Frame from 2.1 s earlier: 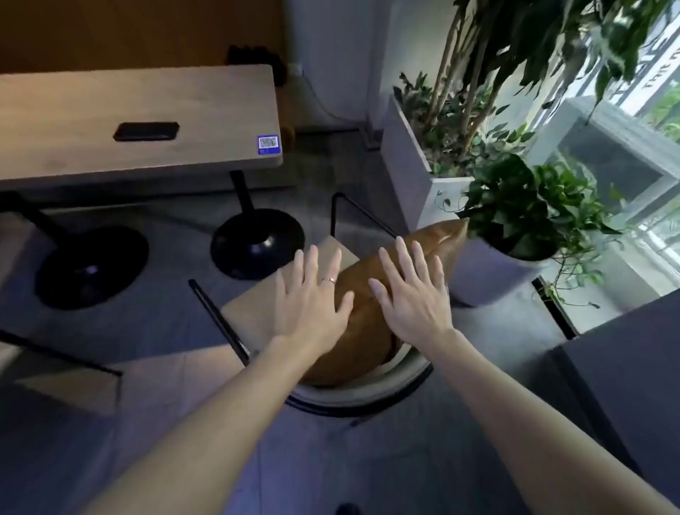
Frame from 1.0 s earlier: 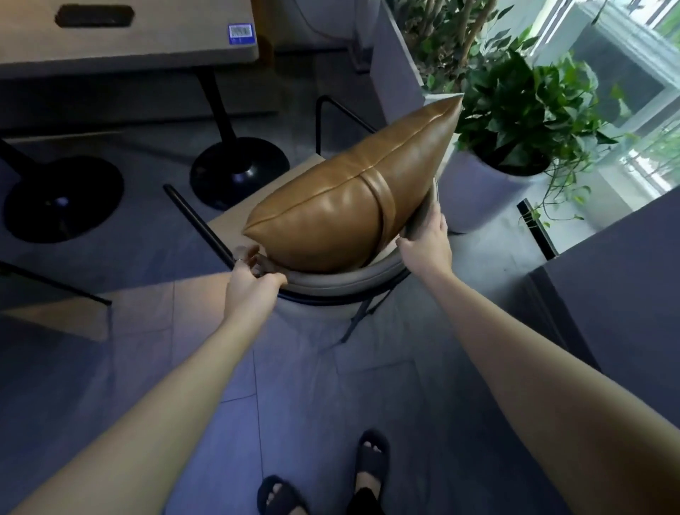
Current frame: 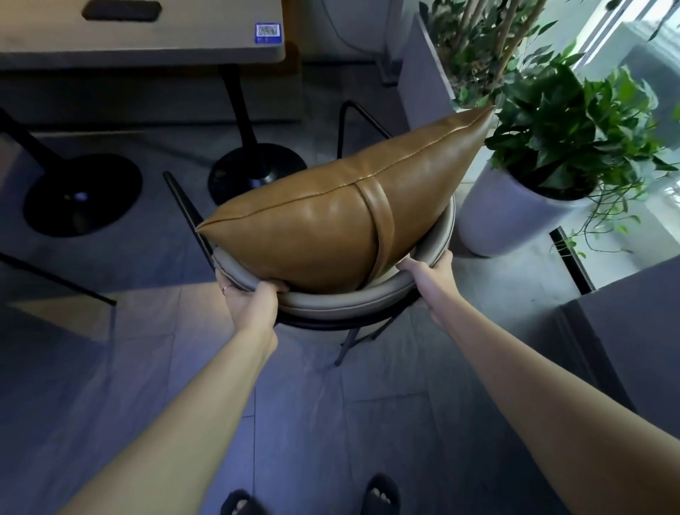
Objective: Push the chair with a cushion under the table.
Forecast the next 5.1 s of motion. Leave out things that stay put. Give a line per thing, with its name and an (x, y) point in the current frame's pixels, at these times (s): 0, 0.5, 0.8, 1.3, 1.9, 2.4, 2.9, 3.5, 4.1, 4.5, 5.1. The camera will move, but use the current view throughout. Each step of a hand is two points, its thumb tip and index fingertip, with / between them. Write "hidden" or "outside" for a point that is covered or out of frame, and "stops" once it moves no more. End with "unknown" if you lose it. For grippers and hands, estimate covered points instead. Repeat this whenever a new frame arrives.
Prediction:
grey chair with strapped brown cushion: (331, 244) (286, 233) (256, 228) (212, 212) (202, 191) (206, 192) (200, 172) (204, 166) (187, 161) (175, 175) (163, 183)
left hand: (286, 286)/(232, 265) (220, 268)/(179, 237) (179, 262)/(153, 223) (125, 231)/(104, 194) (115, 202)/(73, 162) (141, 181)/(104, 177) (123, 152)/(87, 141) (136, 85)/(67, 5) (264, 108)/(252, 62) (253, 119)/(239, 74) (242, 127)/(237, 82)
right hand: (400, 266)/(422, 256) (339, 254)/(374, 251) (296, 247)/(341, 245) (241, 229)/(297, 230) (212, 194)/(287, 210) (244, 205)/(287, 205) (225, 184)/(280, 188) (208, 174)/(273, 177) (245, 163)/(303, 162) (238, 179)/(294, 174) (231, 184)/(291, 189)

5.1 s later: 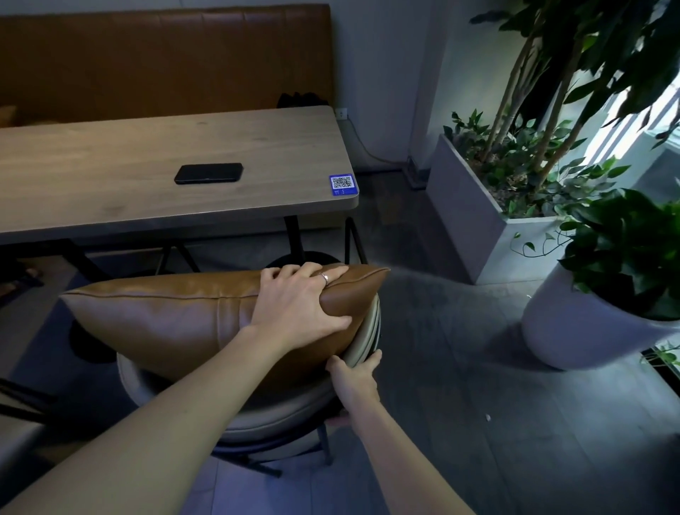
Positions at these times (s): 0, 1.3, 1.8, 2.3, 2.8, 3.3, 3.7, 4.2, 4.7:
grey chair with strapped brown cushion: (250, 356) (249, 348) (246, 343) stops
left hand: (355, 310)/(343, 258) (341, 312)/(333, 260) (342, 315)/(333, 264) (341, 317)/(332, 267) (348, 307)/(336, 264) (347, 300)/(332, 260) (349, 305)/(336, 263) (349, 301)/(336, 259) (346, 311)/(331, 256)
right hand: (327, 356)/(383, 347) (278, 377)/(311, 386) (336, 343)/(365, 335) (338, 329)/(368, 325) (340, 331)/(355, 330) (340, 333)/(366, 316) (343, 339)/(373, 321) stops

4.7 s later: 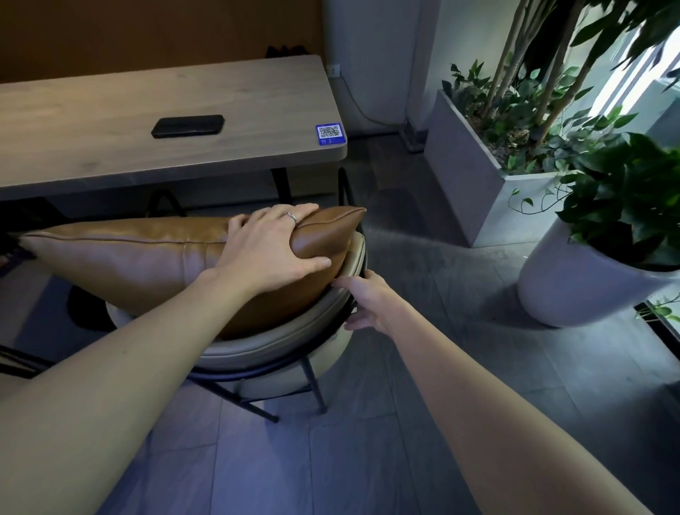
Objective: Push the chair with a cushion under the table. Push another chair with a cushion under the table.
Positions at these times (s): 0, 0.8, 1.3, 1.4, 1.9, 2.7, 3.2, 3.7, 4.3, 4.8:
grey chair with strapped brown cushion: (236, 301) (203, 313) stops
grey chair with plain tan cushion: (8, 388) (8, 388) (8, 388) (8, 388) (8, 388) (8, 388) (8, 388) (8, 388) outside outside
left hand: (329, 253)/(314, 198) outside unknown
right hand: (330, 287)/(364, 274) outside unknown

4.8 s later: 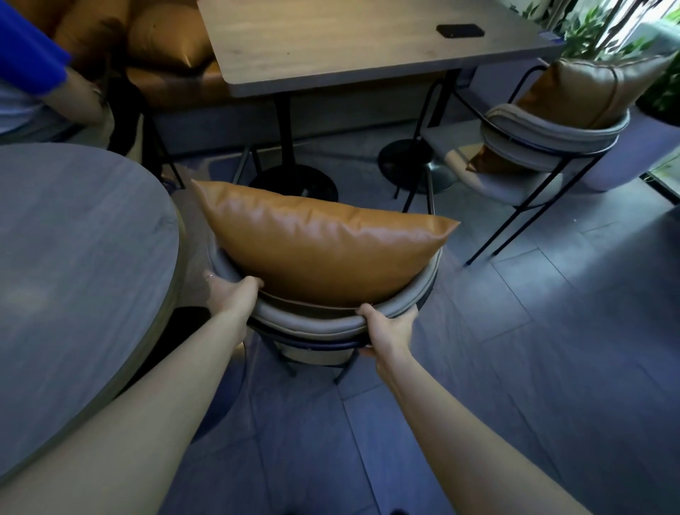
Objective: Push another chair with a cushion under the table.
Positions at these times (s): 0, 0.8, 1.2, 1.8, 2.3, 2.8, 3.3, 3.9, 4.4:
grey chair with plain tan cushion: (324, 271) (340, 235) (343, 211) (345, 189) (349, 185) (350, 177) (349, 175) (347, 174) (346, 171)
left hand: (260, 283)/(208, 268) (306, 222)/(261, 200) (320, 194)/(267, 179) (312, 169)/(269, 156) (314, 167)/(270, 156) (329, 159)/(282, 151) (314, 170)/(279, 155) (308, 183)/(282, 167) (297, 191)/(282, 178)
right hand: (355, 308)/(408, 300) (391, 247)/(415, 238) (396, 212)/(414, 206) (390, 185)/(410, 170) (351, 225)/(344, 214) (340, 214)/(349, 205) (322, 213)/(330, 203) (321, 216)/(331, 207) (327, 215)/(336, 204)

